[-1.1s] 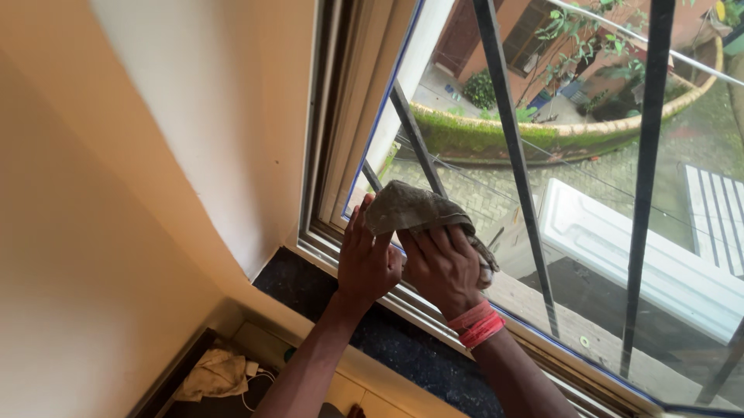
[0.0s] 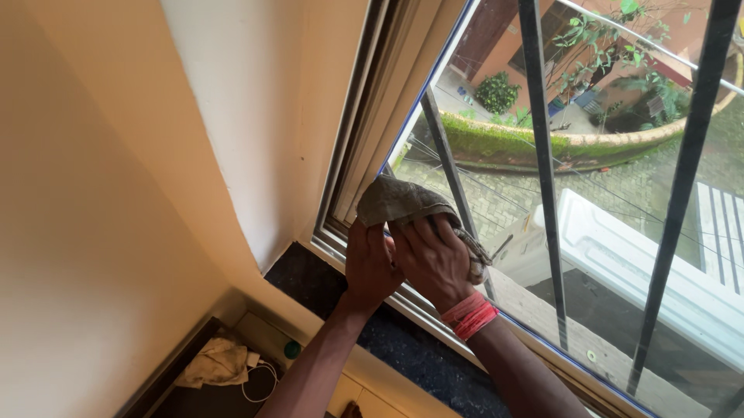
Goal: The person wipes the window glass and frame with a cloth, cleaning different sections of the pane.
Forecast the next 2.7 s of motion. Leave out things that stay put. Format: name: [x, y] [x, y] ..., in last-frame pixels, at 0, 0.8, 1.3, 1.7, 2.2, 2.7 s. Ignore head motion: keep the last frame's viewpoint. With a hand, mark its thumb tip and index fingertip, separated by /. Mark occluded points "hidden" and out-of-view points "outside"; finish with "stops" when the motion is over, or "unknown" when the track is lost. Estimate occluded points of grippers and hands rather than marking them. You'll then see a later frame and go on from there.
dark olive cleaning cloth: [413, 209] [418, 177] [444, 192] [505, 138] [426, 215] outside
left hand: [400, 240]/[381, 207] [392, 234]/[392, 202] [404, 230]/[398, 201] [398, 228]/[403, 194] [393, 231]/[391, 192] [486, 236]/[513, 200]
right hand: [396, 238]/[395, 215] [405, 216]/[404, 185] [422, 223]/[424, 196] [475, 178]/[479, 143] [413, 241]/[411, 216] [649, 244]/[657, 223]

